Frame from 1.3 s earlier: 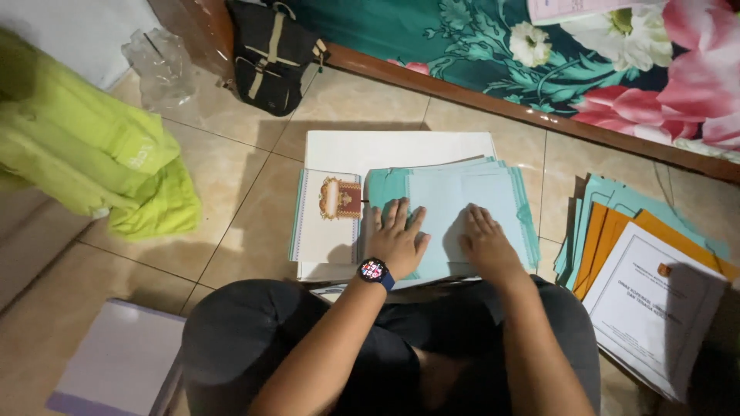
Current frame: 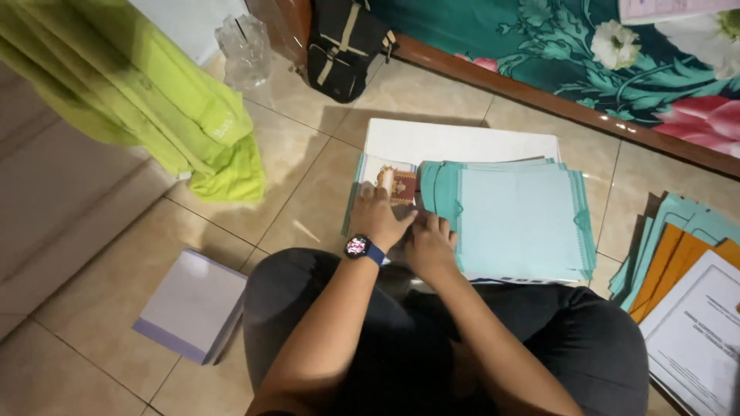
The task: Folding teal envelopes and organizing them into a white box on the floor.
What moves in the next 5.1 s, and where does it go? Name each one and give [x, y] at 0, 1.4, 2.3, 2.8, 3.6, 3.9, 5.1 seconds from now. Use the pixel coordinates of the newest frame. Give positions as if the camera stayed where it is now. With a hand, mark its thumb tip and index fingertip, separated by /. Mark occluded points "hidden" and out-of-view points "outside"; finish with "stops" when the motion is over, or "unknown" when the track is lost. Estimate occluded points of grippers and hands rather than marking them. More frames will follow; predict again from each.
teal envelope with ornate brown emblem: [384, 199] [496, 200] [498, 219] stops
teal envelope with ornate brown emblem: hidden [387, 192] [387, 192] [387, 192] [387, 192] [387, 198] [504, 168]
left hand: [412, 212]/[382, 195] [427, 178]/[425, 176] [458, 203]/[463, 164] [475, 226]/[467, 198] [443, 253]/[447, 226] [412, 215]/[385, 187] [427, 182]/[425, 179]
right hand: [409, 243]/[412, 227] [583, 214]/[563, 222] [493, 242]/[500, 211] [492, 198]/[503, 179] [488, 203]/[506, 188] [493, 212]/[507, 192] [582, 213]/[582, 219]

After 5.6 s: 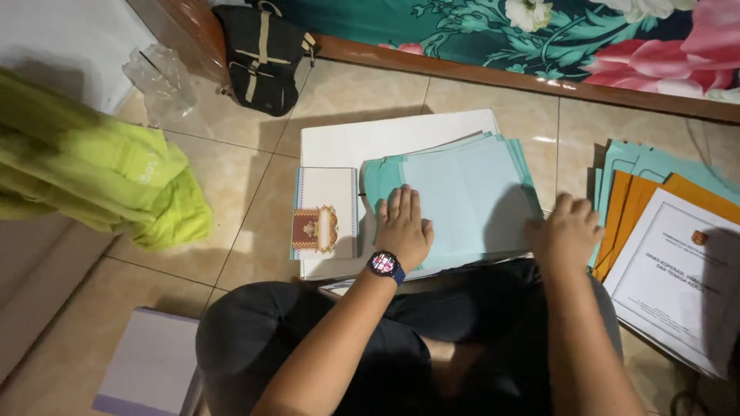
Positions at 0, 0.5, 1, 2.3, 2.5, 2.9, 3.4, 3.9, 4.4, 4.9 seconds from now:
left hand: [428, 222]/[415, 194] [428, 212]/[410, 183] [436, 200]/[415, 175] [433, 209]/[413, 182] [436, 210]/[417, 184] [442, 212]/[420, 185] [430, 206]/[415, 181] [365, 196]/[348, 182] [349, 223]/[319, 210] [342, 243]/[313, 226]
right hand: [528, 224]/[564, 199] [443, 194]/[452, 167] [445, 190]/[450, 167] [445, 201]/[450, 179] [450, 202]/[443, 177] [450, 204]/[446, 176] [455, 195]/[459, 184] [438, 204]/[444, 178] [432, 207]/[440, 180] [432, 207]/[441, 181]

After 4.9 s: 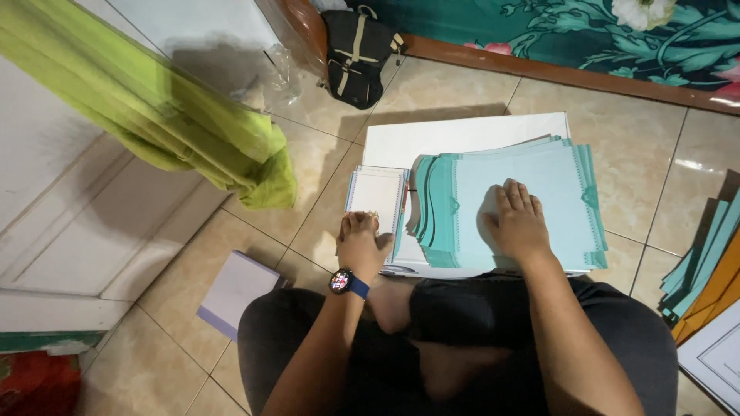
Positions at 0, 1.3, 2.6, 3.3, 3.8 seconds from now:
teal envelope with ornate brown emblem: [376, 210] [488, 177] [498, 174] [503, 213] [506, 211]
left hand: [392, 238]/[368, 219] [483, 184]/[447, 174] [467, 187]/[470, 196] [488, 221]/[472, 190] [487, 221]/[487, 198]
right hand: [485, 216]/[500, 190] [509, 198]/[511, 177] [477, 219]/[514, 179] [520, 223]/[516, 189] [499, 237]/[498, 206]

